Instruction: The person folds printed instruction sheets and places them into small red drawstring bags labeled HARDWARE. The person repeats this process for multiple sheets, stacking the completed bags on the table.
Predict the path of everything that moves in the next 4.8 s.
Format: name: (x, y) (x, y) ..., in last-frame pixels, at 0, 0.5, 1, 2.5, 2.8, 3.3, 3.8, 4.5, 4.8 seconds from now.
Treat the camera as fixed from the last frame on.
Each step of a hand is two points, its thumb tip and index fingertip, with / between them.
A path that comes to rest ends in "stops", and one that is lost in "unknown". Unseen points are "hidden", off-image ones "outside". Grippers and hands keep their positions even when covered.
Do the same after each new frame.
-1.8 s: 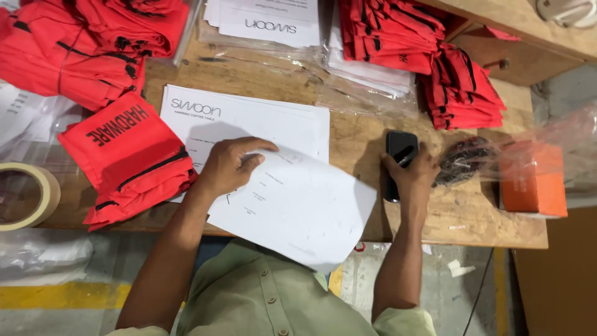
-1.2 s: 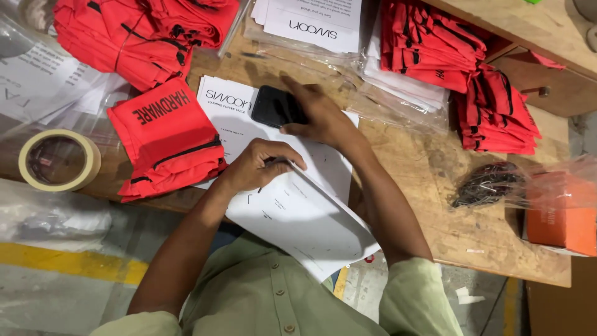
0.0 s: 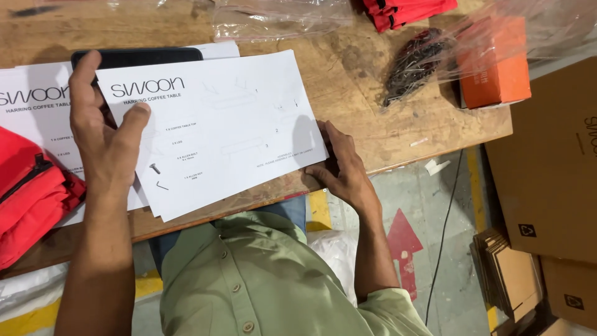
white Swoon instruction sheets: (216, 131) (220, 133) (223, 131) (233, 132) (258, 122) (326, 126) (288, 139) (284, 141) (281, 142)
left hand: (144, 106)/(113, 61) (143, 101)/(121, 84) (142, 95)/(120, 84) (138, 100)/(129, 89) (168, 92)/(169, 79) (239, 87)/(242, 70) (240, 87)/(251, 69) (253, 97)/(261, 79) (249, 99)/(259, 81)
right hand: (306, 176)/(326, 123) (313, 162)/(329, 120) (316, 157)/(325, 122) (316, 153)/(321, 130) (346, 142)/(368, 121) (344, 153)/(359, 138) (323, 179)/(297, 153) (307, 189)/(286, 158) (290, 214)/(292, 165)

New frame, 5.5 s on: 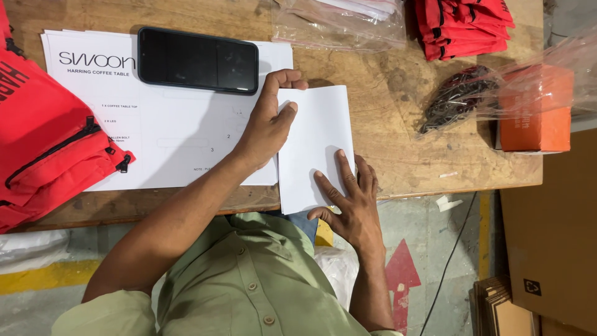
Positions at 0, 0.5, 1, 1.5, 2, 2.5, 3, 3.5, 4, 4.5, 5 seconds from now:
white Swoon instruction sheets: (315, 147) (312, 151) (309, 146) (306, 150) (309, 162) (377, 85) (332, 88) stops
left hand: (294, 106)/(300, 80) (287, 114)/(300, 74) (284, 111)/(296, 70) (284, 111)/(294, 75) (285, 113)/(292, 72) (321, 124)/(321, 77) (318, 159)/(329, 147) (306, 138)/(319, 135) (306, 139)/(321, 135) (300, 141)/(321, 132) (298, 144)/(322, 135)
right hand: (307, 217)/(315, 176) (317, 190)/(339, 134) (306, 135)/(333, 93) (318, 191)/(341, 161) (325, 259)/(321, 238) (387, 114)/(388, 104) (365, 128)/(366, 95) (336, 135)/(334, 104) (328, 140)/(326, 108) (330, 144)/(325, 111) (329, 145)/(325, 111)

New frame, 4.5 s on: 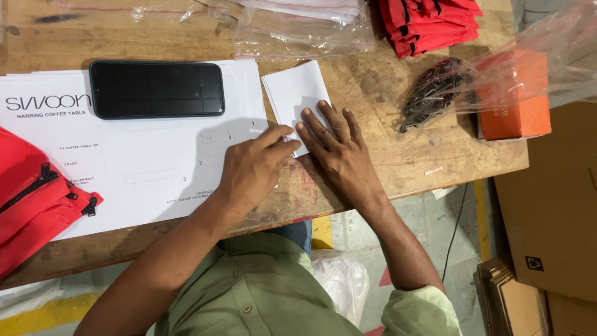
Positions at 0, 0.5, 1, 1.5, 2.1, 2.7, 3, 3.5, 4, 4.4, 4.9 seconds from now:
white Swoon instruction sheets: (298, 105) (299, 100) (297, 102) (299, 105) (304, 108) (300, 103) (298, 106) (302, 105) (309, 105) (327, 153) (309, 121)
red HARDWARE bag: (22, 175) (22, 175) (22, 175) (22, 175) (22, 175) (22, 175) (22, 175) (22, 175) (22, 175) (22, 175) (4, 184)
left hand: (277, 159)/(297, 146) (276, 161)/(299, 149) (293, 163)/(297, 152) (294, 164)/(295, 154) (296, 161)/(293, 159) (295, 159)/(297, 153) (296, 162)/(298, 154) (306, 162)/(300, 155) (307, 158)/(305, 145) (300, 175)/(310, 167) (81, 183)/(63, 168)
right hand: (309, 156)/(299, 124) (308, 156)/(299, 123) (315, 158)/(309, 120) (350, 157)/(343, 143) (351, 161)/(348, 149) (341, 145)/(338, 112) (342, 121)/(326, 89) (342, 150)/(337, 116) (334, 121)/(345, 104) (364, 146)/(360, 119) (332, 130)/(326, 120)

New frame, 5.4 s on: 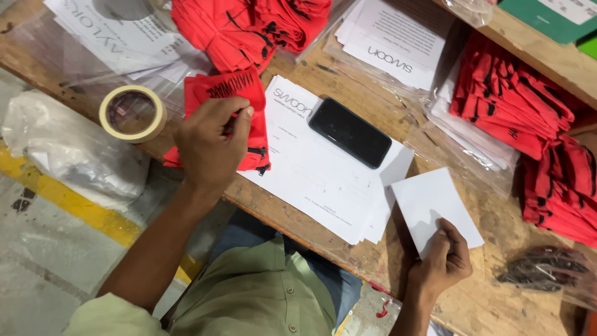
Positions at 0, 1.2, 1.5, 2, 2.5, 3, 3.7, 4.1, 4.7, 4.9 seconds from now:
white Swoon instruction sheets: (436, 211) (393, 208) (424, 230) (388, 224) (377, 224) (365, 223) (367, 225) (369, 228) (377, 230) (381, 236)
red HARDWARE bag: (231, 110) (346, 159) (333, 163) (334, 164) (333, 159) (334, 158) (359, 156) (379, 167) (397, 181) (395, 188)
left hand: (253, 114)/(250, 107) (350, 195)/(353, 181) (350, 194)/(346, 188) (350, 196)/(353, 187) (354, 195)/(346, 193) (366, 185)/(359, 182) (364, 194)/(380, 185) (361, 206)/(374, 196) (381, 223)/(399, 214) (379, 228)/(397, 218)
right hand: (433, 228)/(433, 215) (395, 206)/(397, 204) (441, 256)/(451, 249) (411, 247)/(423, 233) (387, 238)/(404, 224) (372, 243)/(386, 221) (374, 233)/(386, 217) (378, 231)/(385, 218) (385, 233)/(388, 226) (388, 236)/(400, 229)

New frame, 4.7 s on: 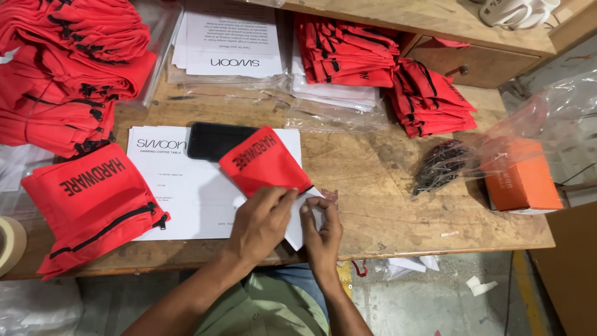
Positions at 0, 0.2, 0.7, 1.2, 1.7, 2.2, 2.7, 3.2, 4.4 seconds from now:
black smartphone: (226, 142) (226, 142) (226, 142) (226, 142) (226, 142) (226, 142) (226, 142) (226, 142) (279, 144)
white Swoon instruction sheets: (298, 213) (305, 216) (323, 215) hidden hidden hidden hidden hidden hidden
red HARDWARE bag: (265, 168) (265, 175) (284, 186) (293, 191) (332, 204) (425, 93) (422, 86) stops
left hand: (290, 207)/(296, 191) (290, 212)/(297, 195) (302, 225)/(309, 209) (308, 225)/(320, 210) (304, 242)/(322, 235) (300, 236)/(311, 222) (204, 220)/(197, 196) (208, 242)/(201, 208) (194, 215)/(190, 212)
right hand: (305, 211)/(305, 204) (311, 213)/(317, 201) (311, 222)/(308, 216) (315, 225)/(314, 218) (347, 200)/(372, 174) (435, 101)/(444, 104) (297, 188)/(294, 171) (264, 239)/(257, 204) (301, 178)/(313, 132)

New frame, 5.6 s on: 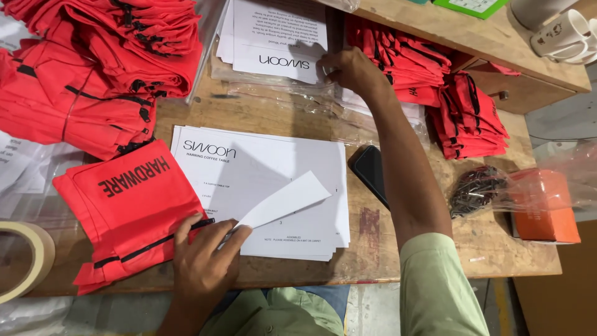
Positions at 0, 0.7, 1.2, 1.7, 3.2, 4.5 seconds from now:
white Swoon instruction sheet: (259, 182) (256, 182) (256, 178) (255, 176) (255, 176) (306, 199)
white Swoon care leaflet: (280, 39) (280, 39) (280, 39) (276, 24) (280, 28) (323, 153)
left hand: (233, 243)/(243, 227) (233, 240)/(244, 225) (234, 238)/(243, 226) (234, 239)/(243, 225) (236, 240)/(245, 225) (291, 251)/(310, 234)
right hand: (328, 78)/(321, 73) (282, 69)/(281, 55) (246, 75)/(228, 62) (250, 67)/(237, 50) (248, 58)/(237, 49) (343, 290)/(325, 282)

